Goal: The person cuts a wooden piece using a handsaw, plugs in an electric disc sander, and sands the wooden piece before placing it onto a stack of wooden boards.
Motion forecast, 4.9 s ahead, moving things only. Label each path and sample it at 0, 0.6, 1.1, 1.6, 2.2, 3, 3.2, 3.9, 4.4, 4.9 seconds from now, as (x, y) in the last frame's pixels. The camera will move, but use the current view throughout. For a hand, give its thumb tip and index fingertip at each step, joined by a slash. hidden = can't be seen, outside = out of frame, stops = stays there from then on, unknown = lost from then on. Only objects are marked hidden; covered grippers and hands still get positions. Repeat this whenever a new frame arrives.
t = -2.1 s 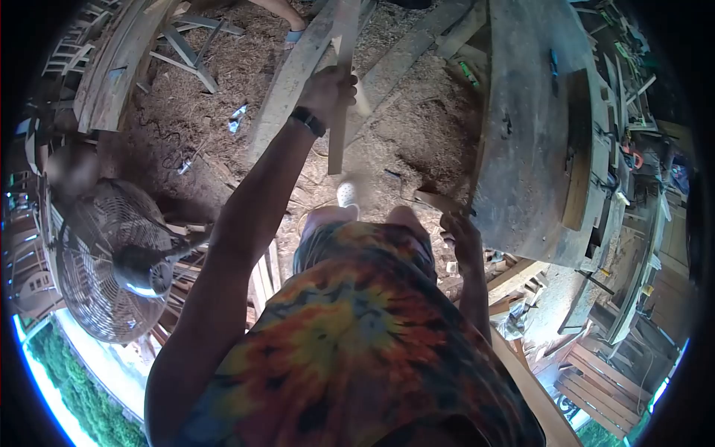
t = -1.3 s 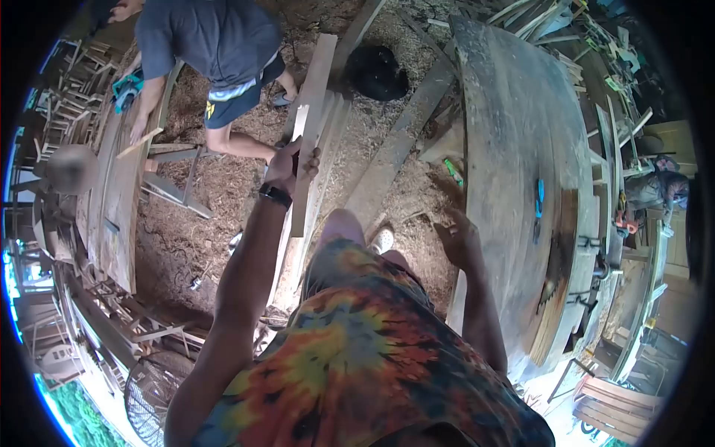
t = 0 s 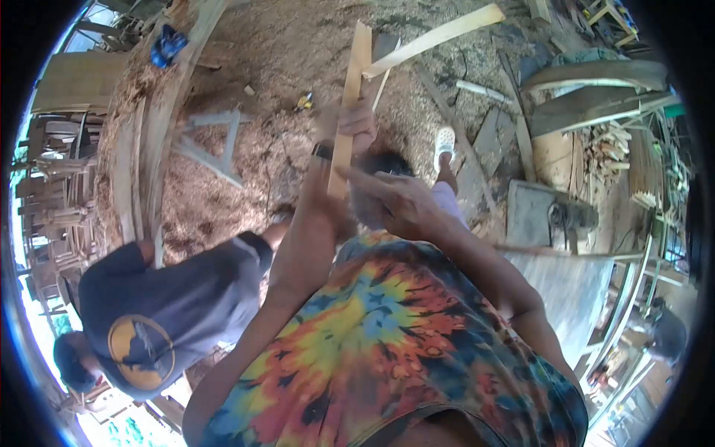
thin wooden strip: (352, 106) outside outside outside hidden hidden hidden outside hidden hidden
left hand: (352, 90)/(366, 85) outside outside unknown
right hand: (377, 201)/(346, 161) (524, 38)/(519, 29) outside outside outside unknown

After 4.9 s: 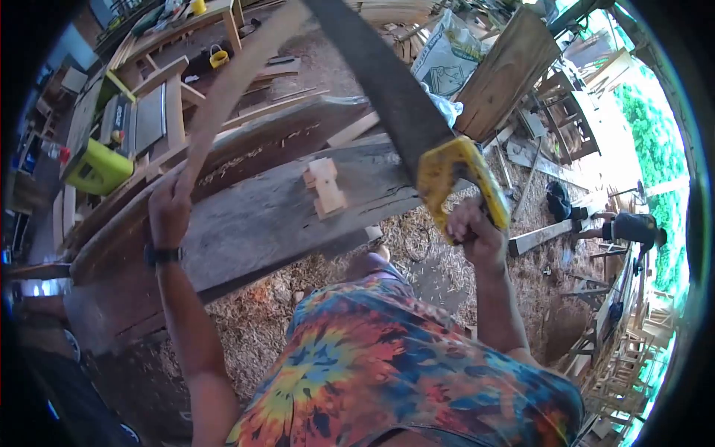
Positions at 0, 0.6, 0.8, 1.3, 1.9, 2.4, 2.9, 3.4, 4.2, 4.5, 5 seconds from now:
thin wooden strip: (218, 112) (337, 89) (336, 96) (323, 97) (329, 97) (334, 93) stops
yellow-handled handsaw: (404, 112) (455, 119) (423, 121) (350, 114) (349, 117) (351, 122) (355, 127) (367, 158) (349, 108) (372, 160) (371, 159)
left hand: (183, 174)/(185, 183) (314, 86)/(300, 94) (312, 96)/(299, 99) (306, 106)/(302, 109) (324, 92)/(313, 99) stops
right hand: (472, 207)/(466, 214) (493, 185)/(492, 188) (463, 178)/(464, 187) (381, 171)/(383, 180) (380, 172)/(382, 165) (379, 182)/(378, 180) (385, 184)/(387, 187) (399, 222)/(398, 217) (372, 159)/(376, 166) (406, 225)/(404, 217) (404, 227)/(404, 216)

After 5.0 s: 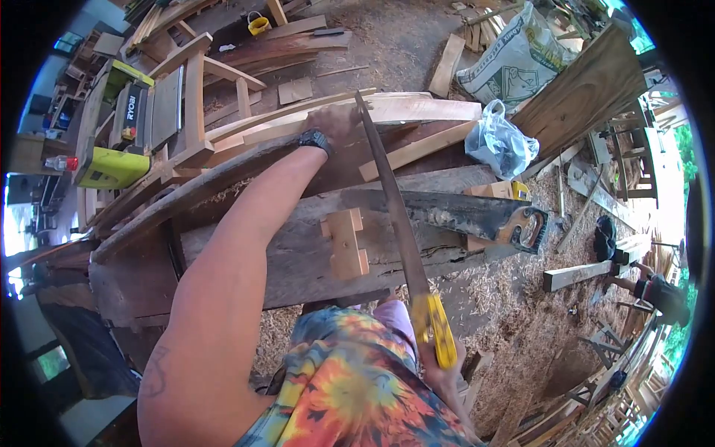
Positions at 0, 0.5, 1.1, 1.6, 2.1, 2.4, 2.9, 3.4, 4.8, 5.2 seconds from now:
thin wooden strip: (378, 111) (377, 112) (319, 121) (181, 130) (379, 379) (567, 314) (589, 225) (553, 91) (345, 11) (398, 9)
yellow-handled handsaw: (404, 235) (395, 205) (406, 183) (355, 260) (371, 271) stops
left hand: (360, 111)/(347, 111) (358, 112)/(348, 112) (359, 108)/(348, 108) (191, 141)/(193, 145) (362, 350)/(360, 364) (605, 281)/(586, 300) (602, 193)/(603, 183) (555, 76)/(549, 85) (361, 13)/(357, 20) (373, 59)/(380, 67)
right hand: (420, 333)/(426, 315) (413, 301)/(415, 295) (417, 284)/(421, 271) (456, 317)/(432, 306) (436, 296)/(444, 263) (542, 330)/(550, 307) (582, 247)/(584, 250) (606, 169)/(607, 168) outside outside

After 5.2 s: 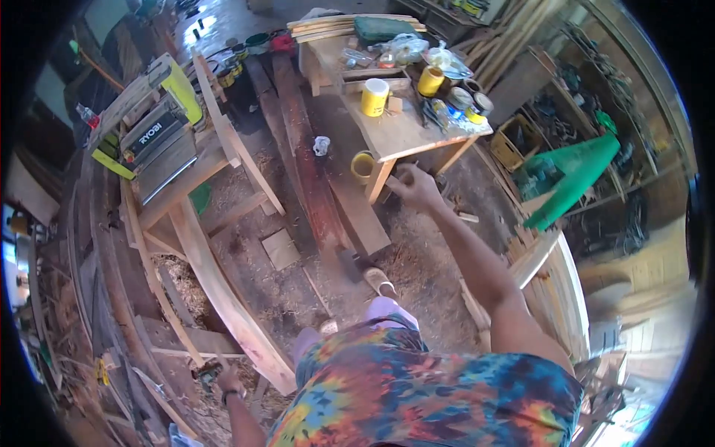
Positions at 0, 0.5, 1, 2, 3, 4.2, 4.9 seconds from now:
thin wooden strip: (301, 382) (337, 433) (409, 405) outside hidden outside outside
yellow tub with white lid: (374, 97) (374, 97) (346, 185) (288, 402) outside outside outside
left hand: (230, 362)/(231, 366) (356, 430)/(358, 434) (424, 401)/(432, 397) outside outside outside outside
right hand: (392, 184)/(402, 163) (328, 110)/(327, 82) (247, 291)/(210, 275) (295, 407)/(269, 415) outside unknown

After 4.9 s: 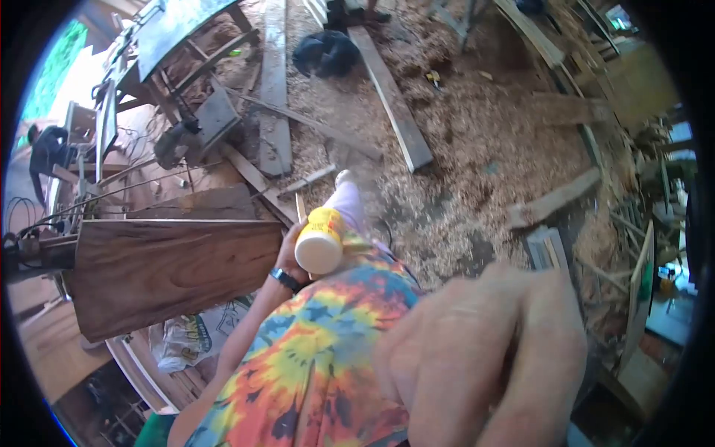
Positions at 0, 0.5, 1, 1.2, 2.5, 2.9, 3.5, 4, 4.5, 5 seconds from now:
thin wooden strip: (301, 210) (266, 130) (236, 51) (251, 20) outside outside outside outside outside outside
yellow tub with white lid: (321, 241) (290, 132) (258, 45) (267, 14) outside outside outside outside outside outside
left hand: (304, 214)/(329, 219) (272, 122)/(296, 121) (247, 44)/(263, 43) (259, 14)/(274, 15) outside outside outside outside outside outside

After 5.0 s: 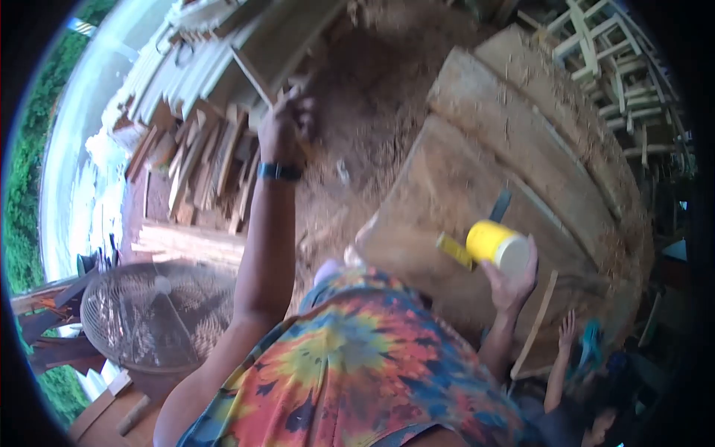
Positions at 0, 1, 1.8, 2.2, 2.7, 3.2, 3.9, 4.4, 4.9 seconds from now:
thin wooden strip: (263, 89) outside (166, 62) (199, 42) (204, 42) (157, 52) (168, 28) (175, 16) (129, 41)
yellow tub with white lid: (498, 247) (468, 178) outside outside outside outside outside stops
orange and black electric disc sander: hidden (185, 4) (185, 4) (185, 4) (185, 4) (185, 4) (185, 4) (185, 6) (140, 24)
left hand: (292, 90)/(300, 87) (284, 10)/(286, 16) (184, 59)/(190, 62) (218, 33)/(219, 45) (224, 36)/(232, 41) (171, 47)/(171, 56) (180, 19)/(177, 22) (177, 24)/(172, 27) (140, 42)/(134, 54)
right hand: (487, 259)/(529, 234) (452, 180)/(502, 163) outside outside outside outside outside outside outside

